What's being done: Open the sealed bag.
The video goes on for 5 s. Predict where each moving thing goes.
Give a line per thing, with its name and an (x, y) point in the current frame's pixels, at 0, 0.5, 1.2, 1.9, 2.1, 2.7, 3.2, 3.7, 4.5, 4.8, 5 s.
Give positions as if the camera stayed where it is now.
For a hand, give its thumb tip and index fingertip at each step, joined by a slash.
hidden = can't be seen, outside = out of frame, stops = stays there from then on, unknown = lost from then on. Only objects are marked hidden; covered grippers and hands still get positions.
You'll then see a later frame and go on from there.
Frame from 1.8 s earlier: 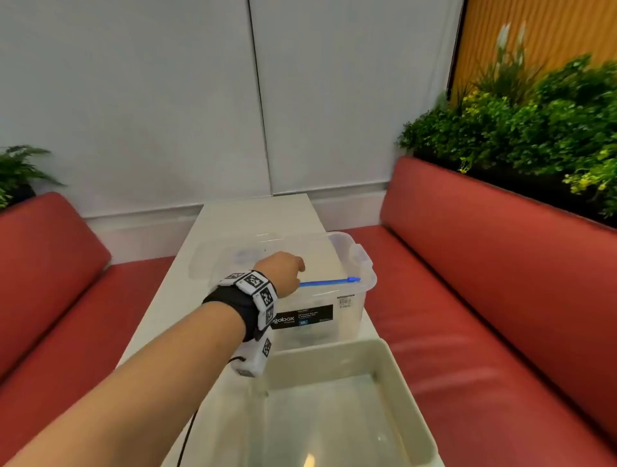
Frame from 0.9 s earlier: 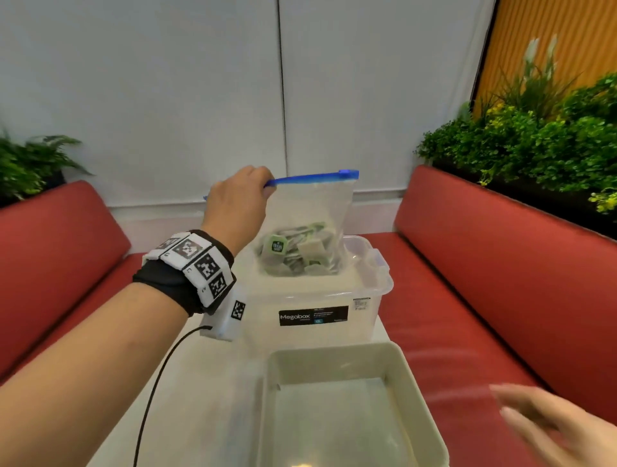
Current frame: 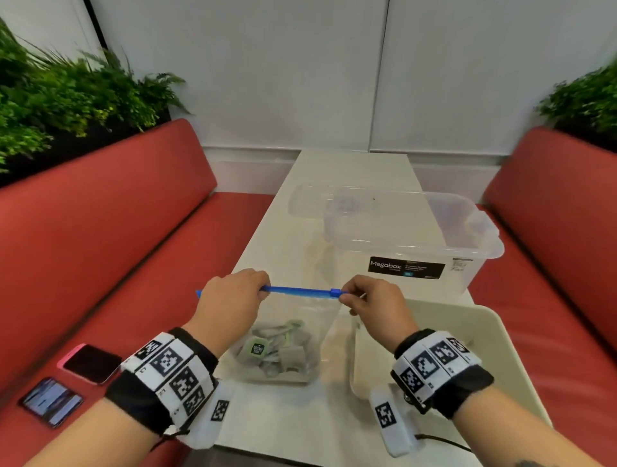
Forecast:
clear zip bag with blue seal: (280, 337) (288, 341) (280, 335) (289, 355) (286, 357) (283, 358) (291, 355) (292, 359) (274, 367) (275, 361) (271, 355)
left hand: (265, 283)/(268, 282) (338, 287)/(333, 286) (222, 289)/(222, 292) (296, 325)/(289, 321) (300, 315)/(295, 303) (301, 305)/(311, 297) (285, 288)/(298, 296) (264, 294)/(286, 292) (246, 318)/(266, 318) (252, 316)/(268, 330) (272, 357)/(271, 371)
right hand: (340, 297)/(340, 300) (335, 294)/(341, 299) (348, 291)/(350, 297) (308, 291)/(323, 296) (304, 297)/(311, 288) (298, 291)/(307, 290) (316, 291)/(305, 302) (307, 313)/(301, 322) (304, 315)/(299, 311) (314, 313)/(302, 310) (292, 319)/(293, 312)

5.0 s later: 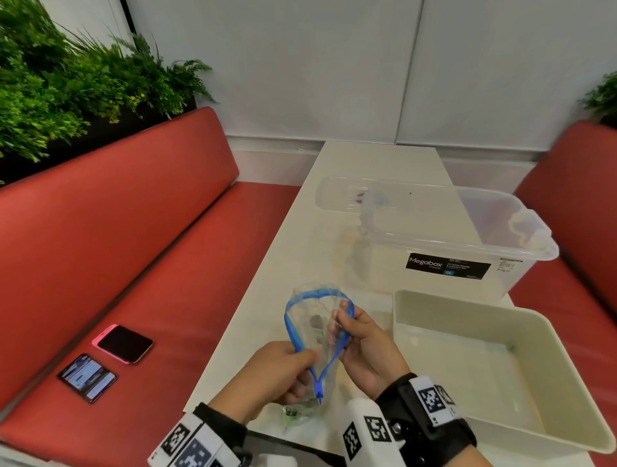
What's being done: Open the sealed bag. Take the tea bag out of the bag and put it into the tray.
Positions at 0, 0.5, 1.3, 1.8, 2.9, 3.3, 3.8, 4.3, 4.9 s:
clear zip bag with blue seal: (314, 349) (319, 348) (321, 356) (318, 357) (307, 363) (304, 354) (302, 366) (299, 375) (309, 368)
left hand: (316, 351)/(315, 365) (289, 325)/(301, 312) (295, 350)/(295, 313) (275, 323)/(290, 298) (274, 302)/(294, 309) (263, 334)/(277, 317) (249, 304)/(256, 305) (313, 304)/(317, 297) (282, 321)/(300, 329)
right hand: (335, 314)/(336, 307) (345, 326)/(341, 327) (350, 341)/(363, 315) (371, 336)/(350, 339) (326, 317)/(336, 314) (324, 314)/(338, 308) (323, 313)/(322, 325) (312, 343)/(338, 318) (335, 323)/(331, 333)

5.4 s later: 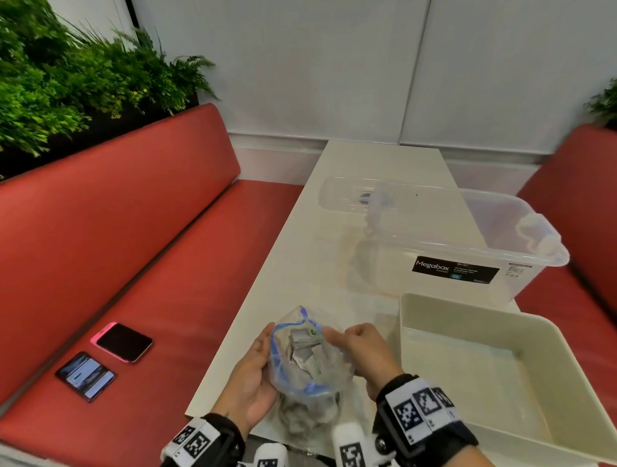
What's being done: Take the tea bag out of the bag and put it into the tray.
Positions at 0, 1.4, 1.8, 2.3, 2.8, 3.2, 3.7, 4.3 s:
clear zip bag with blue seal: (308, 374) (304, 377) (302, 378) (309, 366) (310, 369) (342, 332) (361, 351) (359, 348)
left hand: (270, 333)/(287, 323) (288, 326)/(289, 343) (265, 328)/(275, 326) (287, 350)/(276, 326) (292, 392)/(297, 322) (316, 350)/(325, 294) (369, 359)/(348, 319) (343, 324)/(338, 327)
right hand: (320, 325)/(346, 339) (329, 334)/(331, 343) (316, 342)/(318, 356) (339, 312)/(341, 312) (346, 361)/(335, 326) (373, 342)/(362, 291) (380, 339)/(366, 317) (375, 339)/(367, 309)

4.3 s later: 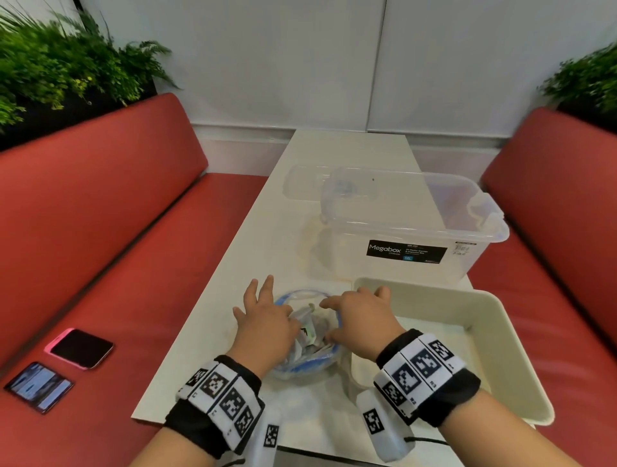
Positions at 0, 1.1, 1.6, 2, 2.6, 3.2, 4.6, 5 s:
clear zip bag with blue seal: (308, 335) (308, 322) stops
tea bag with green tag: hidden (395, 296) (414, 301) (375, 305) (360, 306) (360, 305) hidden hidden
tea bag with green tag: hidden (349, 291) (420, 376) (409, 391) (403, 388) (387, 357) (370, 284) (375, 294)
left hand: (293, 312)/(291, 315) (340, 290)/(359, 290) (408, 374)/(401, 389) (402, 395)/(388, 405) (398, 385)/(408, 384) (385, 365)/(392, 366) (372, 280)/(376, 286) (361, 299)/(359, 282)
right hand: (323, 324)/(317, 296) (382, 269)/(384, 271) (426, 295)/(423, 288) (385, 289)/(376, 294) (366, 289)/(360, 290) (362, 284)/(362, 284) (362, 280)/(364, 272) (372, 283)/(373, 279)

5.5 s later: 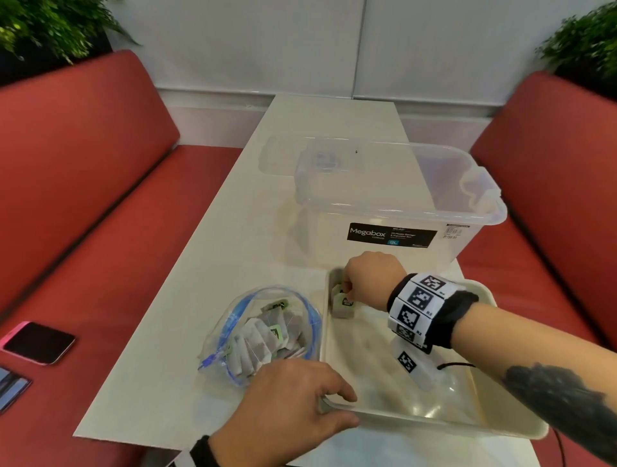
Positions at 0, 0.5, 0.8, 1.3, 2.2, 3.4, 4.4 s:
tea bag with green tag: hidden hidden hidden hidden hidden (360, 295) (357, 279)
tea bag with green tag: hidden hidden hidden hidden hidden (351, 336) (346, 300)
left hand: (372, 412)/(368, 377) (362, 403)/(365, 384) (361, 403)/(363, 382) (286, 317)/(302, 304) (276, 318)/(277, 313) (346, 330)/(352, 329) (340, 298)/(349, 290)
right hand: (349, 285)/(350, 287) (358, 312)/(343, 313) (349, 326)/(349, 323) (355, 325)/(337, 320) (354, 322)/(346, 310) (362, 269)/(354, 267) (351, 266)/(356, 268)

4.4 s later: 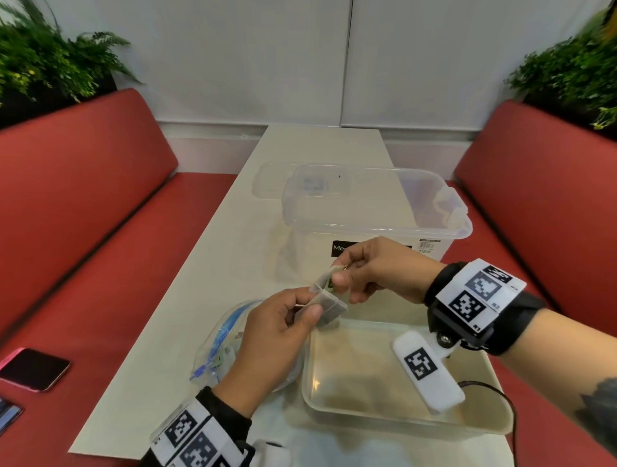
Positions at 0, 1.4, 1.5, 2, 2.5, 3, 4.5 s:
tea bag with green tag: (334, 289) (348, 309) (342, 315) (328, 319) (326, 318) (326, 318) (328, 323)
tea bag with green tag: (324, 308) (309, 348) (316, 367) (322, 378) (321, 371) (302, 345) (324, 300)
left hand: (319, 307)/(326, 299) (304, 351)/(315, 338) (312, 370)/(325, 357) (320, 377)/(332, 369) (320, 371)/(331, 363) (302, 342)/(311, 331) (316, 282)/(321, 284)
right hand: (328, 278)/(332, 279) (342, 299)/(340, 295) (340, 305)/(338, 303) (333, 306)/(336, 303) (330, 305)/(333, 306) (331, 311)/(337, 308) (333, 269)/(325, 286)

